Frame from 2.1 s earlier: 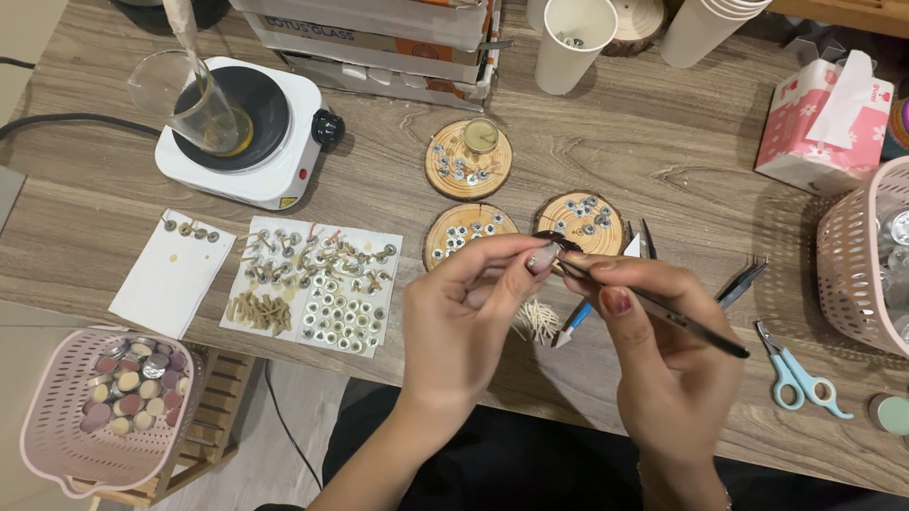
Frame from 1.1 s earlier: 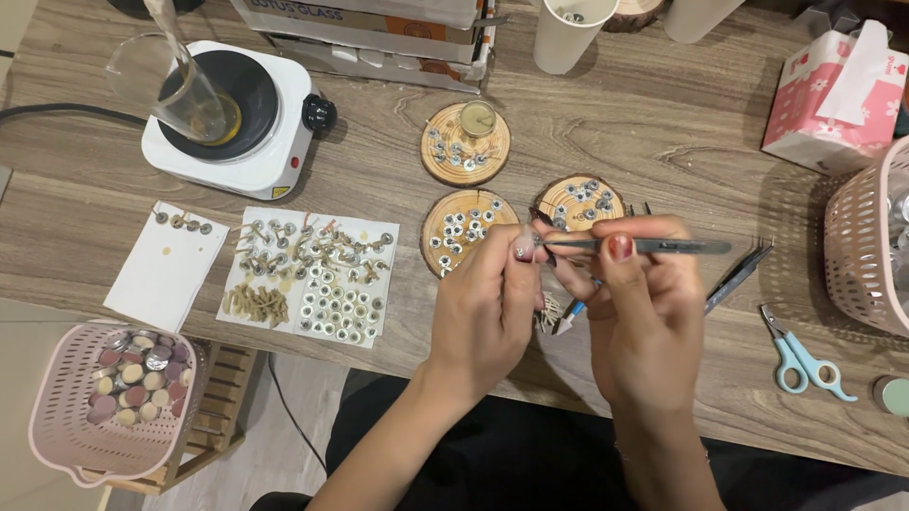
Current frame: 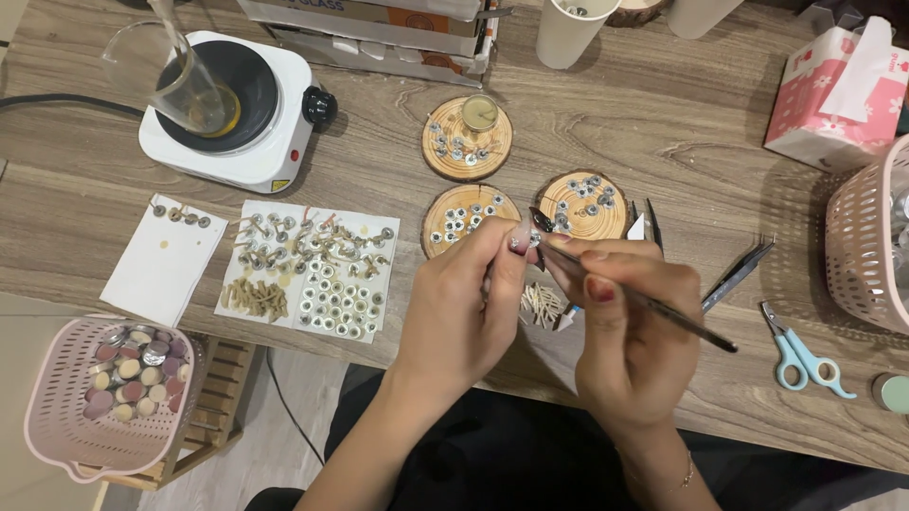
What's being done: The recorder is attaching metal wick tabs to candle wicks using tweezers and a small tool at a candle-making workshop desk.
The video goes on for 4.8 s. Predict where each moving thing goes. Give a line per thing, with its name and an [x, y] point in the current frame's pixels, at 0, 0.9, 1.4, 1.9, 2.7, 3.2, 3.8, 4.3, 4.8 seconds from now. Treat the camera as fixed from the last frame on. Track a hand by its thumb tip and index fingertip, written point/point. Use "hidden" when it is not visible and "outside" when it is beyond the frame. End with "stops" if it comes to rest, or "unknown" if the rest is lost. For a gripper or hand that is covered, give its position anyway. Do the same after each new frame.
silver straight tweezers: [638, 297] [586, 305] [631, 246] [642, 276] [642, 259] [651, 255] [647, 247] [621, 226] [613, 225]
round metal wick tab: [535, 238] [532, 245] [532, 244] [538, 243] [539, 252] [547, 247] [546, 244] [535, 232] [527, 221]
left hand: [521, 243]/[524, 245] [516, 247]/[516, 238] [520, 243]/[516, 242] [525, 244]/[518, 255] [529, 249]/[522, 249] [539, 253]/[536, 242] [540, 246]/[545, 240] [532, 235]/[541, 228] [520, 219]/[531, 223]
right hand: [594, 282]/[602, 261] [548, 269]/[552, 257] [607, 241]/[598, 231] [607, 265]/[606, 248] [602, 253]/[599, 239] [612, 249]/[609, 235] [611, 243]/[602, 229] [605, 222]/[594, 213] [586, 217]/[577, 206]

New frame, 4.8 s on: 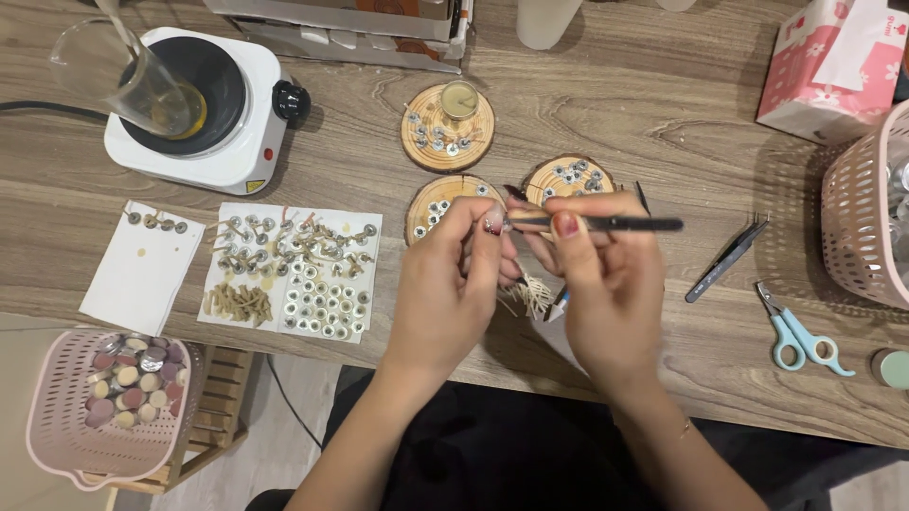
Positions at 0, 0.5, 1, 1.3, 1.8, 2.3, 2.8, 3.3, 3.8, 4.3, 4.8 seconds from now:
silver straight tweezers: [594, 223] [597, 234] [588, 229] [599, 264] [653, 311] [632, 301] [622, 290] [623, 255] [611, 266] [639, 305] [647, 322]
round metal wick tab: [506, 221] [503, 234] [501, 234] [505, 245] [501, 236] [515, 244] [512, 243] [532, 262] [526, 281] [521, 295] [528, 298]
left hand: [498, 219]/[511, 223] [496, 237]/[507, 228] [491, 235]/[505, 231] [496, 233]/[520, 237] [483, 235]/[503, 237] [494, 245]/[511, 236] [490, 246]/[508, 240] [516, 303]/[525, 250] [521, 306]/[510, 267] [513, 315]/[500, 278] [534, 333]/[511, 272]
right hand: [565, 215]/[556, 204] [569, 231]/[561, 217] [570, 226]/[556, 214] [559, 264]/[548, 245] [618, 297]/[613, 271] [592, 286]/[590, 265] [585, 280]/[580, 257] [623, 251]/[590, 239] [615, 263]/[582, 253] [613, 302]/[597, 286] [621, 320]/[603, 299]

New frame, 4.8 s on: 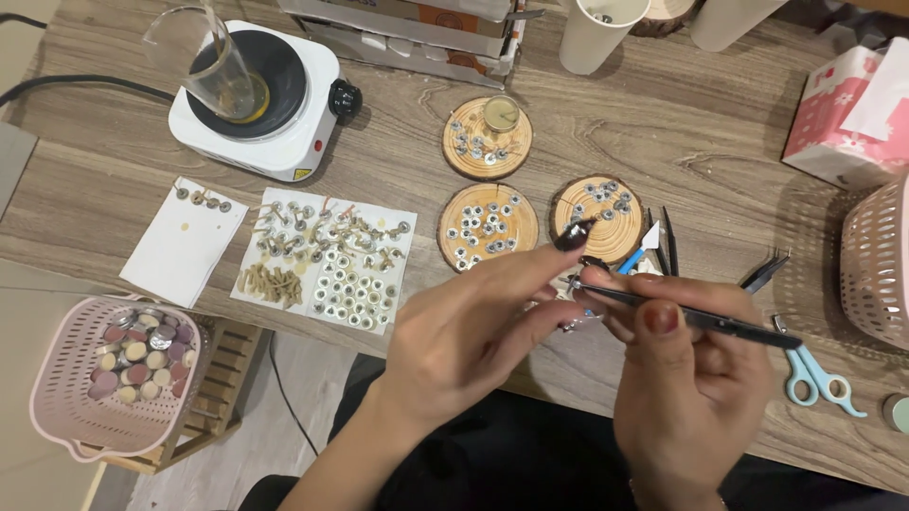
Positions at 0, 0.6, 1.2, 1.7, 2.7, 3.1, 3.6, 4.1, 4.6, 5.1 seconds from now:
silver straight tweezers: [686, 314] [679, 324] [705, 316] [690, 400] [648, 430] [640, 392] [659, 344] [657, 284] [673, 320] [670, 332]
round metal wick tab: [572, 282] [562, 296] [555, 285] [547, 300] [541, 293] [536, 283] [538, 272] [536, 256] [547, 266] [542, 273]
left hand: [578, 314]/[565, 252] [561, 312]/[555, 274] [544, 305]/[541, 269] [525, 312]/[533, 281] [522, 300]/[537, 279] [513, 289]/[529, 273] [519, 284]/[530, 262] [519, 267]/[526, 246] [541, 292]/[539, 257] [537, 288]/[534, 258]
right hand: [662, 309]/[642, 292] [645, 309]/[633, 296] [679, 305]/[653, 292] [653, 387]/[652, 352] [567, 350]/[592, 342] [588, 342]/[589, 325] [605, 317]/[601, 292] [607, 282]/[597, 262] [625, 304]/[623, 286] [608, 304]/[603, 285]

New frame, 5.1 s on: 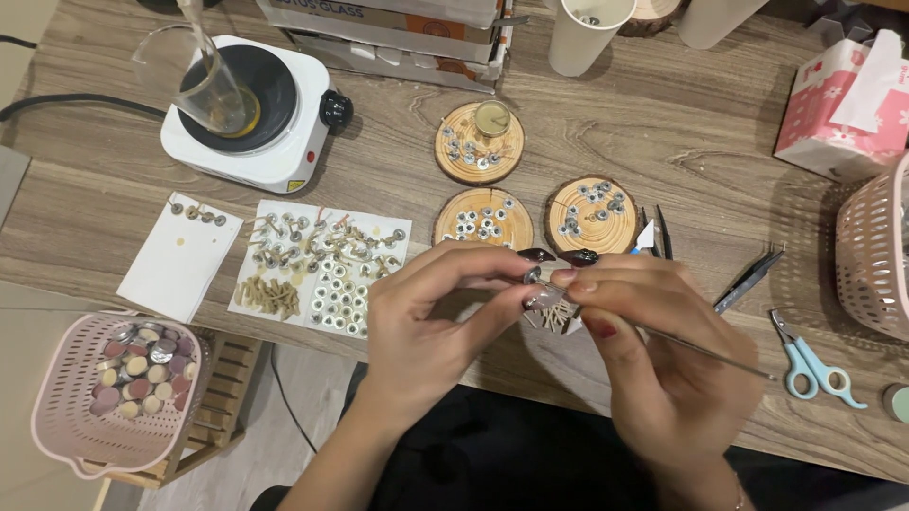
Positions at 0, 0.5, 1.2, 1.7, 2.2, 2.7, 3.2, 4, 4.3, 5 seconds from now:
silver straight tweezers: [656, 331] [654, 358] [652, 297] [655, 293] [673, 275] [729, 326] [698, 352] [687, 349] [675, 365] [691, 350]
round metal wick tab: [533, 275] [532, 283] [530, 278] [529, 267] [528, 275] [536, 292] [544, 295] [547, 294] [543, 284] [554, 291]
left hand: [528, 290]/[524, 261] [530, 303]/[526, 278] [529, 299]/[519, 285] [529, 293]/[531, 254] [519, 297]/[531, 255] [525, 310]/[546, 270] [530, 312]/[549, 274] [533, 312]/[555, 274] [533, 307]/[548, 270] [535, 315]/[554, 276]
right hand: [596, 304]/[591, 286] [592, 321]/[590, 302] [595, 294]/[579, 275] [601, 292]/[589, 271] [629, 275]/[617, 258] [722, 308]/[693, 296] [665, 345]/[655, 327] [641, 331]/[631, 314] [629, 316]/[624, 310] [655, 332]/[640, 315]

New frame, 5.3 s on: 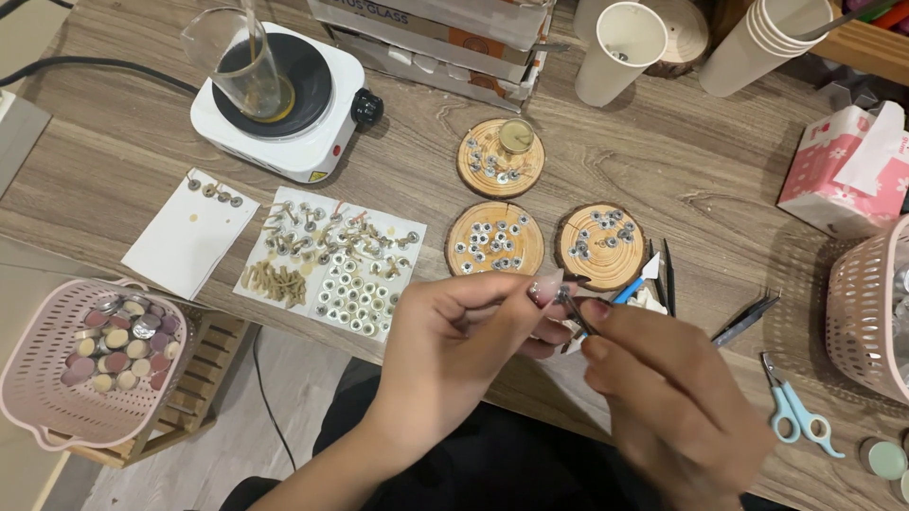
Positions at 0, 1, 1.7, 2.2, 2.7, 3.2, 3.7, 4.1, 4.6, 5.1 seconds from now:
silver straight tweezers: [632, 387] [631, 416] [686, 391] [686, 379] [651, 417] [674, 403] [690, 339] [665, 291] [699, 293] [730, 292]
round metal wick tab: [562, 294] [556, 289] [572, 295] [569, 297] [549, 315] [553, 321] [558, 310] [555, 301] [570, 265] [583, 280]
left hand: [534, 296]/[562, 300] [533, 296]/[545, 280] [543, 334]/[562, 283] [554, 318]/[569, 279] [533, 318]/[543, 304] [541, 347]/[547, 326] [555, 330]/[551, 318] [556, 317]/[555, 307] [562, 290]/[575, 254] [571, 305]/[587, 266]
right hand: [583, 350]/[607, 343] [559, 350]/[582, 340] [625, 343]/[623, 331] [629, 344]/[634, 326] [564, 374]/[573, 357] [590, 386]/[591, 357] [631, 323]/[616, 301] [621, 296]/[601, 286] [637, 288]/[627, 273] [681, 288]/[668, 272]

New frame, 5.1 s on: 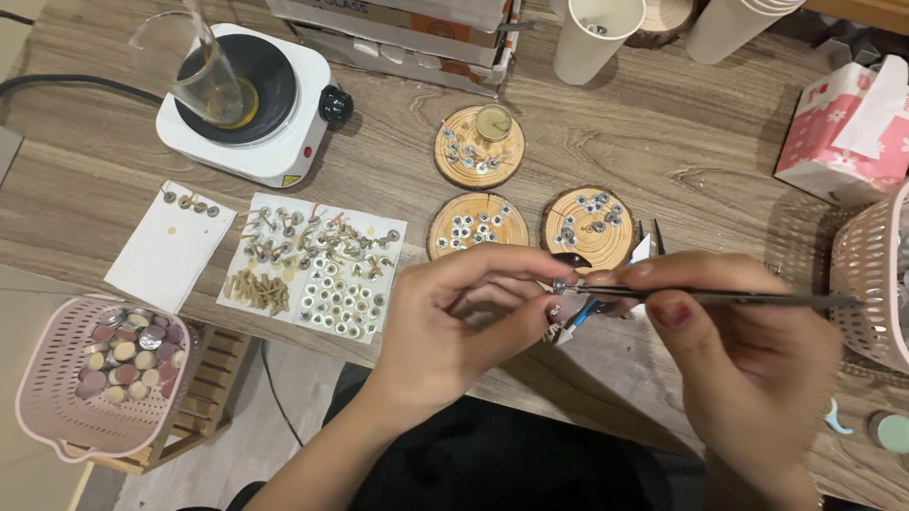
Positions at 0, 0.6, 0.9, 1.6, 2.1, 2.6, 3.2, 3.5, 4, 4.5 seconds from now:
silver straight tweezers: [710, 295] [751, 284] [715, 251] [684, 229] stops
round metal wick tab: [558, 287] [544, 290] [520, 267] [472, 244] [458, 224] [461, 219] [464, 219] [492, 210] [510, 220] [514, 223]
short white candle wick: hidden hidden hidden hidden hidden hidden [558, 274] [536, 245] [528, 233] [534, 239]
left hand: [547, 313]/[562, 271] [531, 312]/[543, 273] [509, 289]/[521, 252] [452, 254]/[470, 232] [436, 240]/[464, 224] [443, 237]/[459, 223] [441, 236]/[468, 223] [463, 223]/[489, 205] [483, 227]/[518, 213] [499, 241]/[519, 220]
right hand: [659, 292]/[647, 274] [709, 259]/[706, 253] [696, 239]/[702, 222] [589, 312]/[595, 288] [516, 324]/[525, 318] [509, 332]/[518, 326] [558, 287]/[559, 278] [540, 271]/[553, 222] [525, 242]/[538, 231] [532, 243]/[544, 230]

